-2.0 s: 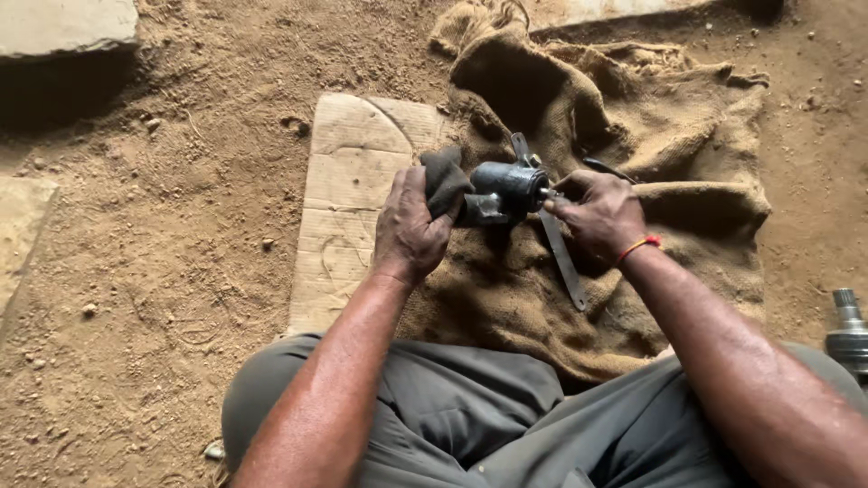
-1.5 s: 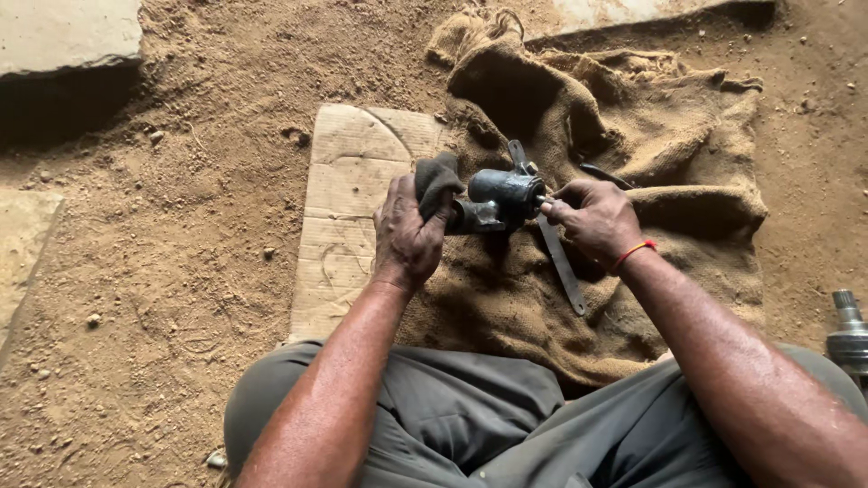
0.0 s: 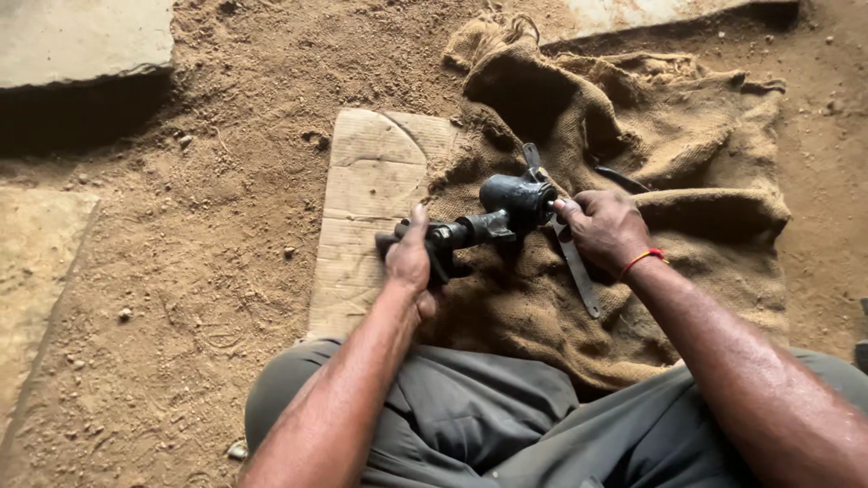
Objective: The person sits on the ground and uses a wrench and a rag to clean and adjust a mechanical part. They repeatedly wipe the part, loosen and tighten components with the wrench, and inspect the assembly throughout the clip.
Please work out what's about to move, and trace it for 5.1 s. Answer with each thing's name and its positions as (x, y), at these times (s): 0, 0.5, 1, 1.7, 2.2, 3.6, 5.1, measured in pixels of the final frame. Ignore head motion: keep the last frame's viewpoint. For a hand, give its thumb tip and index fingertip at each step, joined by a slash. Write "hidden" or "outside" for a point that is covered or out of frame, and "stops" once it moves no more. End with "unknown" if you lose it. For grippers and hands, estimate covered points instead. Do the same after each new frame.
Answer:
dark cloth rag: (429, 259) (430, 251) (427, 252) (436, 253) (437, 254) (438, 251) (445, 250)
long flat metal blade tool: (563, 236) (563, 236) (563, 236) (563, 236) (563, 236) (563, 236) (692, 184)
left hand: (415, 207)/(428, 236) (427, 204)/(437, 227) (428, 203)/(434, 220) (421, 195)/(441, 212) (418, 195)/(442, 218) (421, 194)/(447, 212) (427, 193)/(452, 212)
right hand: (558, 203)/(567, 221) (553, 207)/(562, 205) (557, 201)/(564, 220) (562, 199)/(559, 223) (564, 197)/(565, 208) (562, 207)/(575, 214) (617, 193)/(635, 188)

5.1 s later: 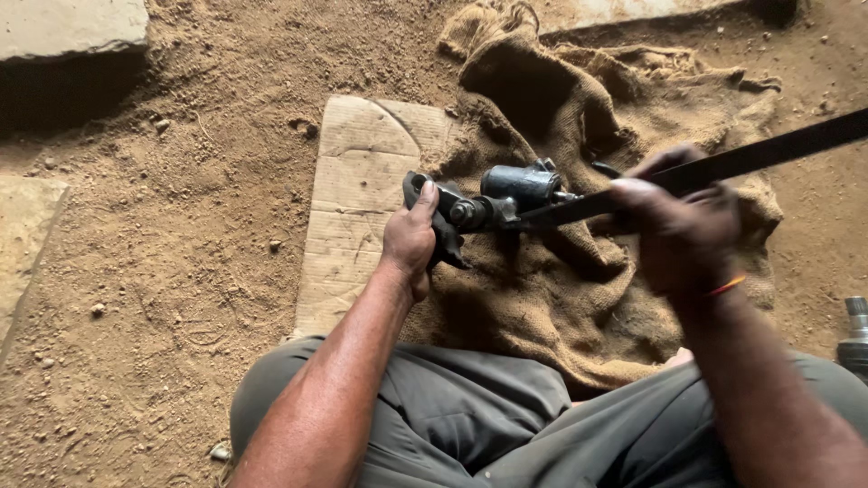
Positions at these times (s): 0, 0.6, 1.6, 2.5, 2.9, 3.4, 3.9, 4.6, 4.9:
long flat metal blade tool: (705, 171) (671, 307) (684, 242) (660, 262) (674, 240) (665, 251) (639, 296) (682, 241) (692, 224)
right hand: (623, 182)/(641, 177) (539, 238)/(555, 230) (573, 202)/(584, 198) (549, 200)/(557, 189) (549, 218)/(556, 202) (564, 192)/(571, 183) (541, 207)/(545, 203) (549, 232)/(546, 225) (581, 209)/(585, 204)

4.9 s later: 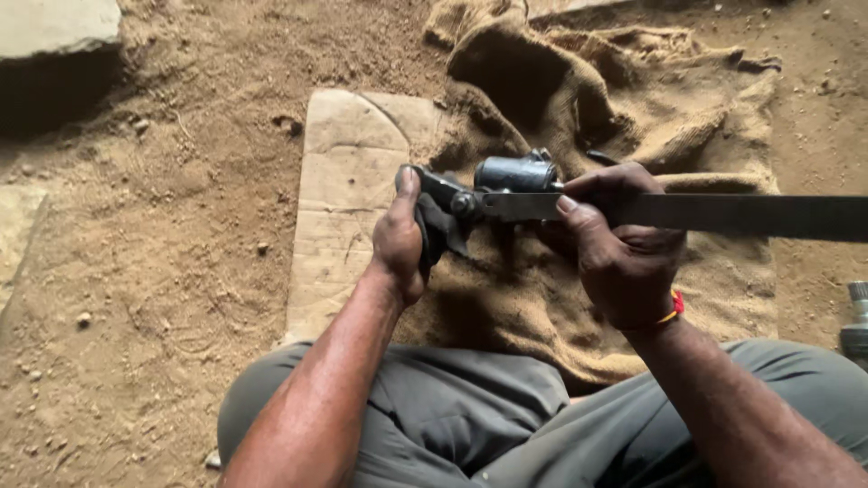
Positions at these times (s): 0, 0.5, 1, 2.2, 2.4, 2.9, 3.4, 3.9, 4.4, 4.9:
dark cloth rag: (437, 229) (435, 228) (440, 230) (441, 226) (437, 226) (434, 227) (437, 230) (433, 228) (434, 229) (419, 223)
long flat metal blade tool: (685, 213) (684, 213) (673, 218) (597, 241) (592, 226) stops
left hand: (404, 169)/(452, 183) (403, 168)/(453, 179) (404, 168)/(458, 188) (403, 169)/(448, 199) (396, 172)/(441, 197) (401, 169)/(450, 192) (402, 173)/(454, 201) (399, 169)/(453, 194) (404, 169)/(447, 189) (390, 175)/(407, 186)
right hand: (572, 200)/(575, 195) (557, 212)/(556, 209) (543, 200)/(549, 190) (581, 176)/(580, 178) (553, 184)/(559, 174) (562, 177)/(562, 199) (563, 180)/(568, 213) (565, 177)/(558, 199) (556, 189)/(559, 208) (553, 178)/(555, 211)

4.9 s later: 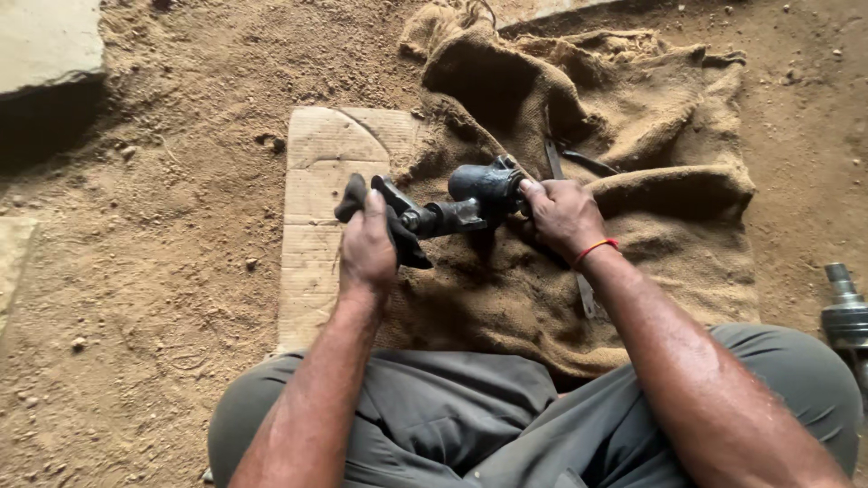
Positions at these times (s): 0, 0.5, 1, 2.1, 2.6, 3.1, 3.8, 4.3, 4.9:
dark cloth rag: (397, 233) (440, 214) (409, 204) (394, 188) (374, 199) (450, 229) (367, 202) (399, 218) (354, 194)
left hand: (365, 187)/(384, 197) (414, 241)/(416, 207) (381, 204)/(373, 184) (422, 224)/(396, 187) (360, 186)/(380, 198) (418, 242)/(414, 204) (358, 216)/(360, 217) (434, 234)/(430, 220) (366, 192)/(385, 182)

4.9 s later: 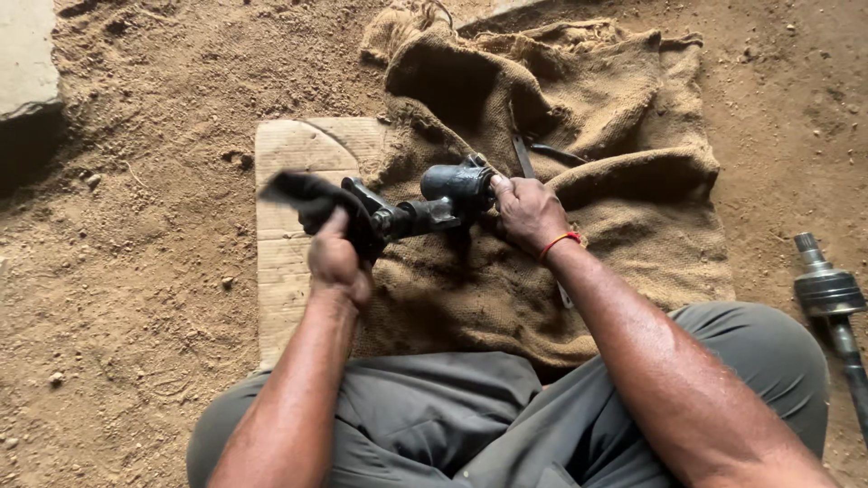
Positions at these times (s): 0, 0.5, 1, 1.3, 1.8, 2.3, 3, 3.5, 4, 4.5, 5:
black metal gearbox assembly with lever arm: (435, 203) (435, 205) (425, 214) (443, 211) (437, 213) (410, 225) (405, 232) (436, 218) (431, 214) (459, 165) (455, 140)
dark cloth rag: (325, 207) (355, 184) (390, 179) (473, 141) (492, 215) (437, 205) (438, 258) (420, 256) (426, 257) (464, 219) (467, 202)
left hand: (337, 204)/(357, 193) (321, 180)/(366, 167) (344, 179)/(382, 170) (348, 179)/(379, 168) (385, 208)/(363, 171) (382, 206)/(347, 174) (370, 193)/(370, 186) (369, 201)/(373, 202) (360, 202)/(374, 209) (442, 144)/(402, 133) (470, 148)/(464, 105)
right hand: (497, 177)/(504, 205) (510, 148)/(527, 160) (434, 182)/(423, 178) (604, 120)/(575, 136) (502, 157)/(496, 158) (434, 165)/(438, 161) (420, 216)/(404, 205) (436, 249)/(413, 228) (434, 265)/(418, 235) (485, 185)/(474, 162) (479, 144)/(470, 132)

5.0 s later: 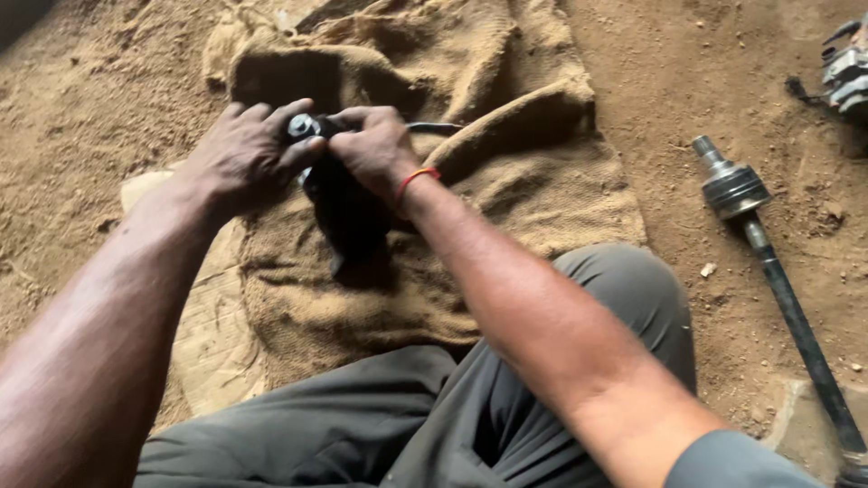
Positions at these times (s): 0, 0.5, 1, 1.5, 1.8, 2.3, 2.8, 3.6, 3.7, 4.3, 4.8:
black metal gearbox assembly with lever arm: (308, 142) (299, 138) (294, 132) (309, 112) (299, 107) (312, 164) (298, 161) (303, 154) (303, 155) (302, 158) (294, 175)
dark cloth rag: (343, 203) (342, 201) (337, 196) (342, 172) (335, 198) (365, 197) (350, 189) (326, 232) (328, 246) (362, 182) (320, 162)
left hand: (321, 147)/(306, 100) (319, 122)/(282, 92) (316, 124)/(277, 89) (313, 97)/(285, 67) (302, 95)/(277, 80) (277, 129)/(279, 110) (281, 127)/(261, 100) (271, 119)/(252, 104) (272, 118)/(248, 103) (269, 123)/(259, 114) (267, 121)/(253, 110)
right hand: (329, 140)/(319, 129) (325, 132)/(311, 116) (322, 133)/(304, 113) (330, 107)/(304, 97) (326, 120)/(307, 95) (367, 129)/(351, 138) (317, 131)/(295, 129) (307, 212)/(289, 208) (300, 222)/(291, 217) (353, 118)/(353, 127) (300, 101)/(294, 95)

